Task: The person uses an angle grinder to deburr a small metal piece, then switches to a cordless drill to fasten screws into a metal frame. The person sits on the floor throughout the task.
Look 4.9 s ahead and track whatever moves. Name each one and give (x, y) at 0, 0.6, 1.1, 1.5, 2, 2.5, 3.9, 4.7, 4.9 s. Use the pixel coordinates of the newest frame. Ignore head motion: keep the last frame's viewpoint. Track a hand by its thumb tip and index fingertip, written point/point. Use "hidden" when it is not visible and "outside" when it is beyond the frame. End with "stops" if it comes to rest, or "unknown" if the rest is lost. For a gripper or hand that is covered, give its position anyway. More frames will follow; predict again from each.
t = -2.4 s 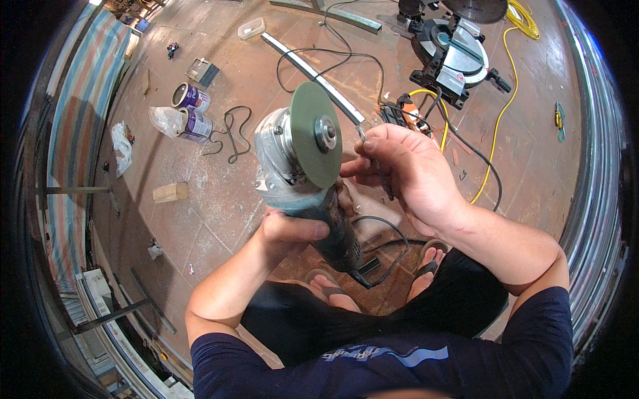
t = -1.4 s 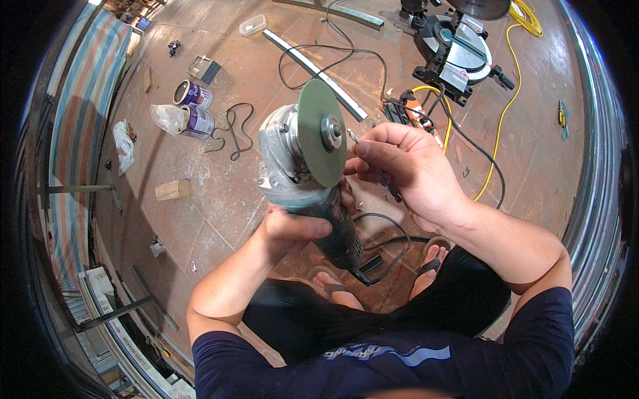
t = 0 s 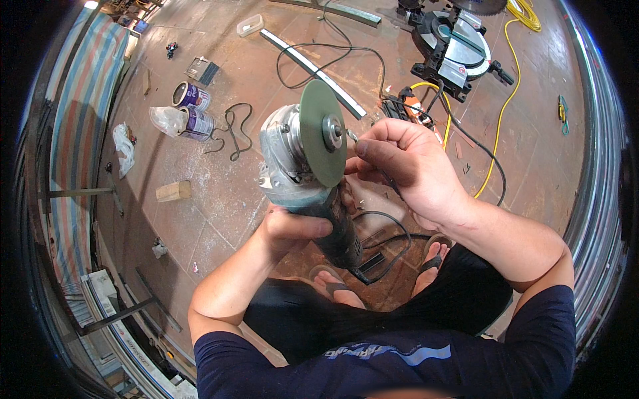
metal drill bit: (372, 159) (373, 157) (372, 157) (373, 157) (381, 143) (369, 153) (365, 160) (370, 163) (370, 163)
left hand: (324, 234)/(345, 171) (323, 234)/(345, 170) (325, 233)/(346, 171) (324, 232)/(344, 173) (313, 224)/(332, 168) (317, 222)/(333, 171) (317, 229)/(341, 167) stops
right hand: (360, 142)/(355, 154) (360, 141)/(354, 155) (360, 142)/(355, 154) (360, 141)/(356, 153) (378, 124)/(364, 135) (365, 133)/(349, 148) (358, 146)/(343, 159) stops

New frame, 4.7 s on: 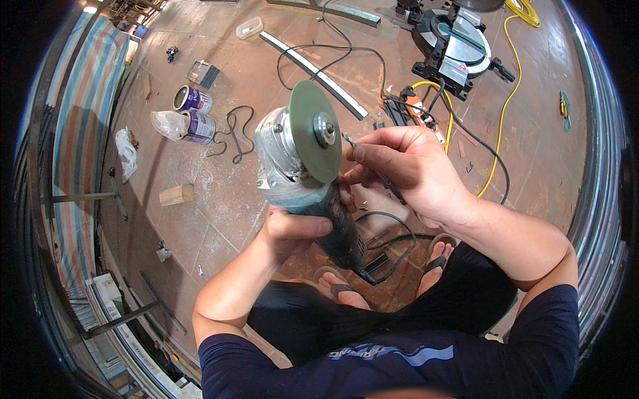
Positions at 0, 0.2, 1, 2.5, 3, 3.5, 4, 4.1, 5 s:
teal angle grinder: (310, 193) (310, 192) (312, 192) (299, 178) (306, 177) (277, 169) (270, 170) (269, 170) (263, 169)
metal drill bit: (371, 165) (372, 165) (373, 166) (383, 127) (387, 120) (361, 159) (357, 163) (357, 163) (344, 184)
left hand: (319, 231)/(343, 168) (319, 232)/(343, 171) (324, 232)/(345, 166) (309, 197)/(318, 155) (313, 179)/(325, 154) (253, 153)/(269, 140) (240, 149)/(261, 142) (239, 150)/(260, 141) (231, 155)/(259, 140)
right hand: (358, 148)/(348, 161) (359, 146)/(346, 160) (359, 149)/(348, 161) (390, 121)/(373, 119) (399, 102)/(375, 111) (351, 176)/(345, 180) (340, 188)/(337, 182) (338, 189)/(337, 181) (328, 208)/(325, 208)

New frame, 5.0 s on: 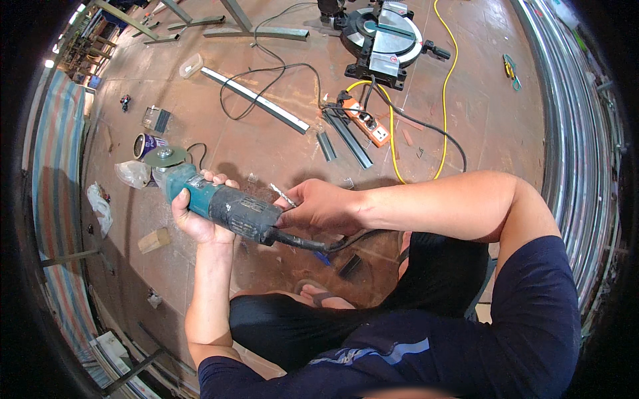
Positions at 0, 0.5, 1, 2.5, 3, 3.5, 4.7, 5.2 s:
teal angle grinder: (212, 200) (206, 196) (212, 191) (277, 169) (262, 145) stops
metal drill bit: (287, 199) (280, 188) (274, 182) hidden hidden hidden (488, 300) (455, 272)
left hand: (182, 193)/(205, 175) (175, 191)/(198, 172) (186, 181)/(209, 169) (330, 309)/(318, 278) (307, 304)/(303, 270) (304, 287)/(301, 253) (482, 303)/(475, 296) (452, 270)/(448, 266)
right hand: (275, 224)/(274, 224) (263, 209)/(268, 213) (277, 212)/(274, 213) (289, 189)/(303, 185) (274, 173)/(289, 162) (281, 175)/(297, 154) (482, 369)/(498, 359) (434, 383)/(438, 383)

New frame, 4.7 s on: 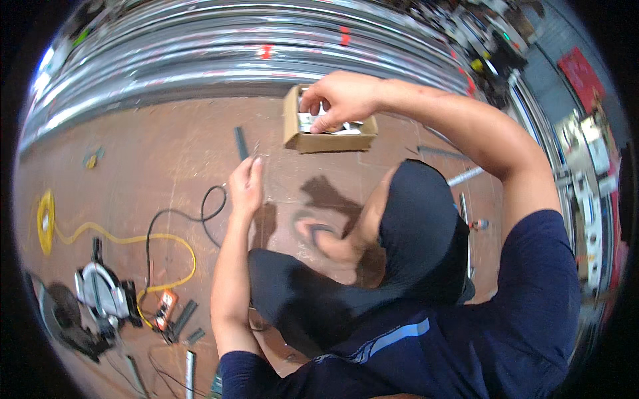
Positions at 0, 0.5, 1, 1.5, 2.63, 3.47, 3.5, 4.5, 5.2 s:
metal drill bit: (255, 155) (255, 187) (216, 188) (261, 82) (253, 74) hidden hidden (338, 91) (329, 103)
gray and orange cordless drill: (479, 225) (479, 225) (479, 225) (479, 225) (467, 225) (384, 89) (380, 92) (349, 132) (348, 130)
left hand: (258, 162)/(256, 171) (252, 195)/(251, 199) (222, 195)/(218, 196) (267, 93)/(265, 91) (258, 80)/(252, 85) (358, 65)/(356, 69) (356, 69)/(353, 74) (346, 103)/(343, 107) (337, 111)/(336, 115)
right hand: (317, 132)/(308, 109) (390, 140)/(390, 133) (351, 151)/(351, 142) (348, 150)/(346, 146) (472, 236)/(475, 226) (385, 98)/(378, 91) (382, 102)/(373, 96) (354, 137)/(357, 128) (355, 135)/(357, 126)

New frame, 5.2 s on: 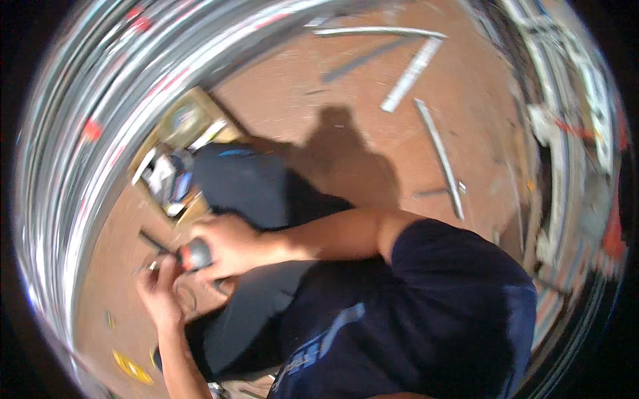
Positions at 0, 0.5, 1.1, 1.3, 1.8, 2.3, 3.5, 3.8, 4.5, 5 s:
metal drill bit: (155, 264) (170, 229) (182, 214) (177, 217) (165, 209) (187, 214) (192, 208) (187, 206) hidden hidden
gray and orange cordless drill: (194, 255) (195, 246) (212, 293) (207, 297) (205, 293) (216, 288) (221, 241) (222, 229) (185, 243) (213, 236)
silver square metal tube: (441, 158) (441, 158) (441, 158) (441, 158) (441, 158) (441, 158) hidden hidden (440, 159) (424, 154)
left hand: (168, 258)/(171, 259) (184, 243)/(193, 228) (198, 247)/(217, 242) (196, 250)/(214, 247) (188, 245)/(205, 242) (210, 247)/(223, 246) (215, 212)/(210, 215) (207, 201)/(206, 205) (183, 222)/(185, 221) (137, 239)/(119, 241)
right hand: (202, 278)/(195, 244) (207, 260)/(195, 228) (166, 179)/(171, 191) (160, 186)/(169, 196) (160, 196)/(169, 203) (187, 236)/(199, 228) (311, 84)/(314, 73) (387, 106)/(391, 102) (433, 154)/(439, 151) (418, 157)/(423, 150)

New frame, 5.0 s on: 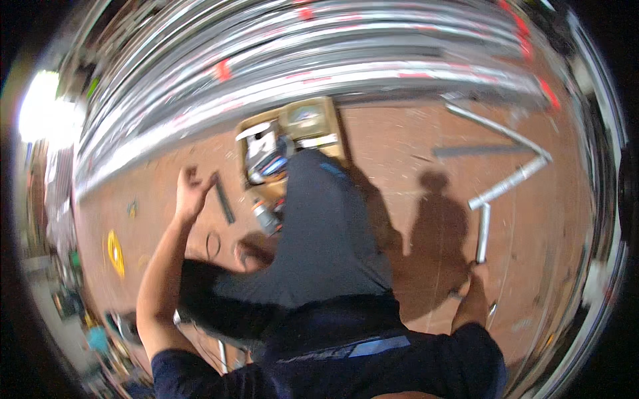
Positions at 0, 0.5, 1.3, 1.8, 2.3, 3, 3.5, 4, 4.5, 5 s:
metal drill bit: hidden hidden hidden hidden hidden hidden (234, 185) (216, 227) hidden hidden
gray and orange cordless drill: (267, 216) (267, 216) (267, 216) (267, 216) (284, 209) (288, 202) (265, 197) (217, 212) (204, 226) (208, 226)
silver square metal tube: (480, 261) (362, 120) (219, 273) (235, 279) (236, 274) (234, 276) (232, 282) (235, 281) (237, 276) (235, 274)
short black metal channel: (223, 199) (225, 197) (229, 194) (237, 231) stops
left hand: (211, 179)/(195, 169) (216, 217)/(199, 178) (248, 295)/(245, 294) (257, 291)/(253, 289) (261, 291)/(251, 287) (244, 252)/(240, 255) (244, 259)/(239, 263) (247, 263)/(241, 267) (242, 249)/(238, 251) (240, 245)/(237, 248)
right hand: (474, 261)/(482, 258) (359, 135)/(349, 108) (226, 212)/(222, 189) (259, 232)/(249, 231) (270, 186)/(271, 178) (303, 212)/(276, 203) (276, 210)/(253, 192) (227, 222)/(222, 215) (214, 228)/(209, 221) (215, 226)/(211, 222)

